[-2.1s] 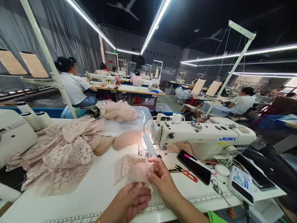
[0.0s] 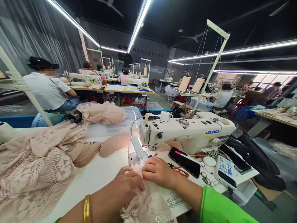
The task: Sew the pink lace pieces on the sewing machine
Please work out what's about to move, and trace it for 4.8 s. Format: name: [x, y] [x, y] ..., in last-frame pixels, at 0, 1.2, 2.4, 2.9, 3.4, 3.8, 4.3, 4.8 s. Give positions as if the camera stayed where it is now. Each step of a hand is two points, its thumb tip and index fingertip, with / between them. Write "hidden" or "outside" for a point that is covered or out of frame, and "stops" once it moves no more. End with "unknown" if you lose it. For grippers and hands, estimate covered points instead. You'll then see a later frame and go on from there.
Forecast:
pink lace bra cup: [146, 201] [153, 186] [146, 180] [144, 174] [144, 171] [143, 174] stops
right hand: [144, 174]/[144, 181] [151, 162]/[148, 166] [154, 167]/[153, 172] [155, 163]/[151, 165] [155, 160]/[150, 161] [155, 166]/[149, 170] [155, 167]/[151, 171] [155, 166]/[149, 169]

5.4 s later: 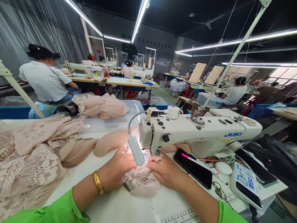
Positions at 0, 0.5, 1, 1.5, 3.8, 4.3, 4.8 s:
pink lace bra cup: [142, 178] [143, 176] [143, 175] [142, 174] [140, 168] stops
left hand: [130, 174]/[135, 175] [132, 172]/[137, 174] [134, 172]/[140, 174] [130, 174]/[134, 175] [132, 172]/[132, 173] [126, 170]/[130, 172] [127, 171]/[129, 174]
right hand: [157, 170]/[150, 173] [157, 164]/[154, 170] [158, 161]/[152, 161] [157, 163]/[152, 164] [150, 166]/[149, 166] [152, 162]/[150, 160] [152, 161]/[150, 161]

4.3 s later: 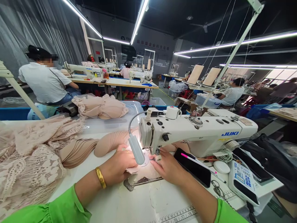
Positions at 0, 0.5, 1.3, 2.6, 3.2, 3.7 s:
pink lace bra cup: [141, 167] [141, 167] [141, 167] [141, 168] [134, 152] [131, 146]
left hand: [127, 170]/[130, 172] [128, 171]/[129, 173] [129, 172]/[131, 173] [137, 174]/[135, 178] [131, 137]/[133, 142] [139, 122]/[137, 120]
right hand: [152, 162]/[150, 160] [152, 161]/[150, 161] [153, 161]/[153, 163] [152, 170]/[147, 173] [150, 164]/[146, 165] [149, 164]/[148, 167]

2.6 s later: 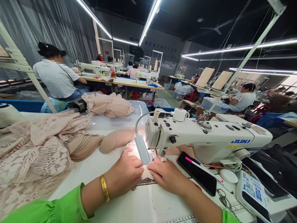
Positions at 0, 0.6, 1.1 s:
pink lace bra cup: [144, 167] [138, 151] [136, 145]
left hand: [140, 173]/[138, 177] [136, 136]/[138, 141] [145, 121]/[142, 119]
right hand: [155, 171]/[150, 173] [153, 165]/[150, 166] [153, 164]/[151, 167]

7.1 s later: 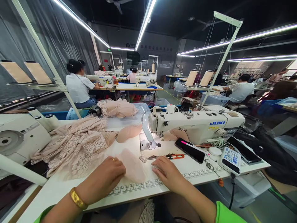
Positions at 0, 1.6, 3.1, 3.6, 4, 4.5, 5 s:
pink lace and mesh bra cup: [131, 165] [137, 167] [146, 151] stops
right hand: [155, 169]/[151, 167] [146, 155]/[145, 153] [153, 151]/[150, 156] [156, 150]/[153, 154] [156, 151]/[152, 155] [158, 149]/[153, 152] [158, 150]/[154, 152]

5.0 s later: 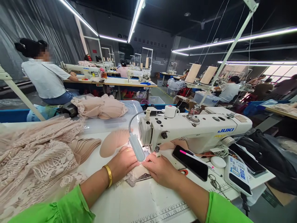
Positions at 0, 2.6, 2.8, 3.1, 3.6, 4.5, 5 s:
pink lace and mesh bra cup: [138, 168] [131, 220] [131, 218] [133, 212] [135, 207] [146, 198] [155, 183]
left hand: [138, 160]/[140, 164] [129, 201]/[132, 187] [128, 193]/[130, 185] [127, 191]/[128, 179] [129, 185]/[131, 177] [132, 201]/[130, 206] [139, 189]/[142, 193]
right hand: [152, 166]/[146, 169] [144, 215]/[149, 172] [146, 218]/[146, 174] [146, 205]/[148, 169] [147, 203]/[149, 168] [145, 165]/[144, 173] [153, 163]/[148, 169]

